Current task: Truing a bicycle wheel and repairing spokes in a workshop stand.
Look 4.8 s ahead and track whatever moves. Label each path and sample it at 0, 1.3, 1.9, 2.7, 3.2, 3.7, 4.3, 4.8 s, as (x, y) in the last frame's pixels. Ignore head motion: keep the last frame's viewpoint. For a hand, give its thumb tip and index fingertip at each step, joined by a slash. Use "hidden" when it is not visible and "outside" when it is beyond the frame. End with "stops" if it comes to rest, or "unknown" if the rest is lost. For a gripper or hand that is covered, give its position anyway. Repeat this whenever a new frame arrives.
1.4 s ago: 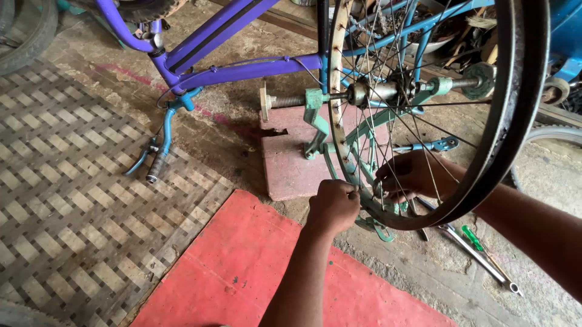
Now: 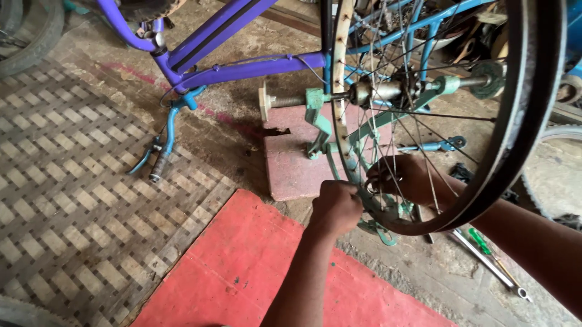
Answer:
bare spoked bicycle wheel: (427, 91) (419, 89) (448, 95) (389, 94) (391, 79) (425, 82) (432, 91) (431, 91)
small metal spoke key: (371, 186) (369, 184) hidden hidden (383, 175) (387, 192) (384, 196) (387, 182)
left hand: (354, 199)/(354, 191) (352, 196)/(358, 194) (485, 142)/(436, 158) (394, 257)/(370, 251) (393, 231)/(384, 232) (394, 231)/(382, 239) (395, 236)/(385, 234) (395, 235)/(386, 235)
right hand: (379, 186)/(373, 177) (374, 184)/(368, 177) (422, 159)/(428, 168) (445, 167)/(413, 152) (395, 178)/(387, 167) (389, 181)/(386, 183) (392, 200)/(386, 191) (390, 192)/(383, 188)

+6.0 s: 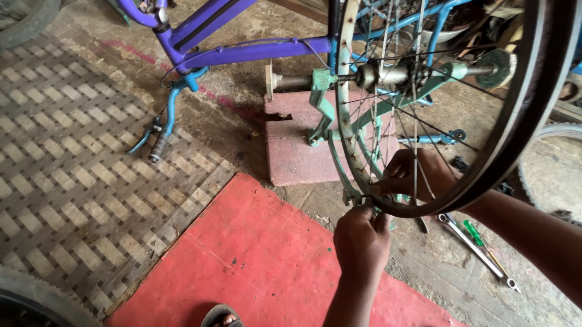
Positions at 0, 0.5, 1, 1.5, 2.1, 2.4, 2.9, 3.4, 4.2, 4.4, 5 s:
small metal spoke key: hidden (379, 182) (384, 164) (372, 167) (375, 157) (377, 151) (372, 170) (376, 168) (371, 171) hidden hidden
left hand: (386, 212)/(380, 220) (387, 214)/(376, 215) (394, 217)/(381, 229) (394, 218)/(377, 229) (402, 218)/(385, 220) (399, 219)/(379, 230) (398, 218)/(380, 223) (401, 218)/(379, 230) (395, 218)/(376, 226) (396, 218)/(375, 228) (347, 201)/(331, 185)
right hand: (379, 188)/(393, 179) (391, 175)/(380, 174) (383, 164)/(382, 157) (379, 174)/(373, 162) (376, 168)/(369, 164) (382, 150)/(374, 144) (379, 172)/(372, 165) (380, 169)/(379, 164) (377, 170)/(368, 164) (379, 160)/(370, 155) (551, 38)/(513, 66)

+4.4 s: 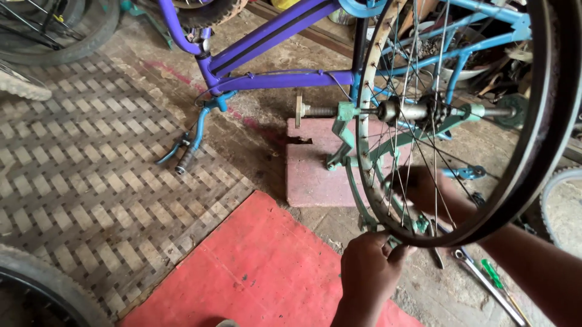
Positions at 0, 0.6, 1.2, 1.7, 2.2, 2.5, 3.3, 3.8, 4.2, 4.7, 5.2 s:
bare spoked bicycle wheel: (446, 111) (449, 110) (477, 112) (520, 133) (499, 119) (494, 115) (491, 134) (463, 125) (519, 133) (494, 128) (530, 132)
left hand: (409, 249)/(388, 257) (361, 228)/(344, 210) (441, 197)/(426, 191) (557, 227)/(486, 217) (513, 202)/(463, 194) (504, 176)/(454, 181) (496, 185)/(458, 188) (475, 222)/(431, 204) (543, 153)/(504, 151) (501, 210)/(465, 207) (572, 148)/(514, 121)
right hand: (393, 188)/(384, 183) (563, 91)/(527, 112) (526, 198)/(514, 193) (559, 234)/(542, 214) outside/(580, 189) outside/(578, 181) (560, 207)/(552, 192) (547, 211)/(549, 197) (541, 212)/(541, 195) (539, 215)/(540, 198) (545, 215)/(547, 196)

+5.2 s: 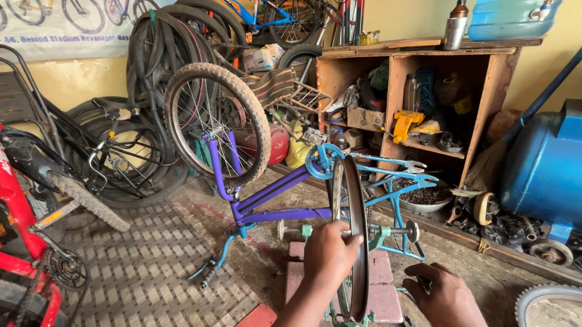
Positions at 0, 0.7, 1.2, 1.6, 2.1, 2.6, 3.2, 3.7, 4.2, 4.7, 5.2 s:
left hand: (362, 237)/(347, 229) (361, 252)/(353, 250) (367, 253)/(348, 235) (366, 252)/(351, 246) (364, 271)/(347, 262) (367, 265)/(351, 262) (366, 272)/(351, 259) (362, 255)/(349, 249) (363, 260)/(356, 261) (361, 295)/(348, 284) (366, 276)/(351, 274)

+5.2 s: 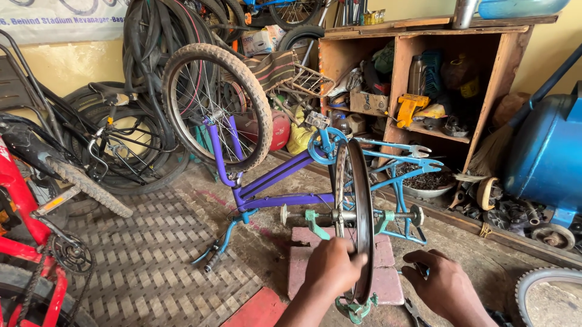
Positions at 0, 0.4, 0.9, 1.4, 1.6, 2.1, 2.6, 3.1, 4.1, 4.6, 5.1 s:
bare spoked bicycle wheel: (355, 218) (355, 217) (355, 217) (355, 217) (354, 215) (357, 220) (358, 208) (364, 212) (361, 218) (339, 217) (325, 217)
left hand: (366, 260)/(350, 257) (366, 262)/(350, 261) (366, 263)/(351, 260) (376, 260)/(353, 250) (375, 239)/(340, 207) (380, 200)/(346, 160) (368, 197)/(347, 155) (359, 201)/(345, 166) (366, 208)/(346, 168) unknown
right hand: (404, 269)/(407, 261) (403, 269)/(408, 261) (405, 270)/(407, 261) (405, 270)/(408, 262) (405, 267)/(409, 258) (430, 267)/(422, 264) outside outside (457, 323)/(486, 318) outside outside

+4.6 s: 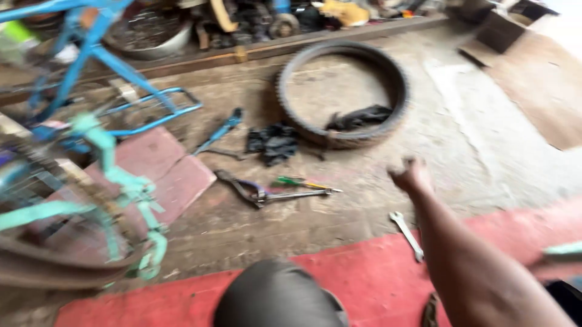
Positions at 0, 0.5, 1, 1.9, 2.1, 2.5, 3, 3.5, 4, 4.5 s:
bare spoked bicycle wheel: (0, 196) (16, 199) outside outside outside outside outside outside outside outside
red-handled tongue-and-groove pliers: (430, 311) (411, 214) (252, 5) hidden outside outside hidden hidden outside outside
right hand: (385, 171)/(404, 159) (406, 227)/(424, 219) (293, 27)/(287, 28) outside outside outside outside outside outside outside

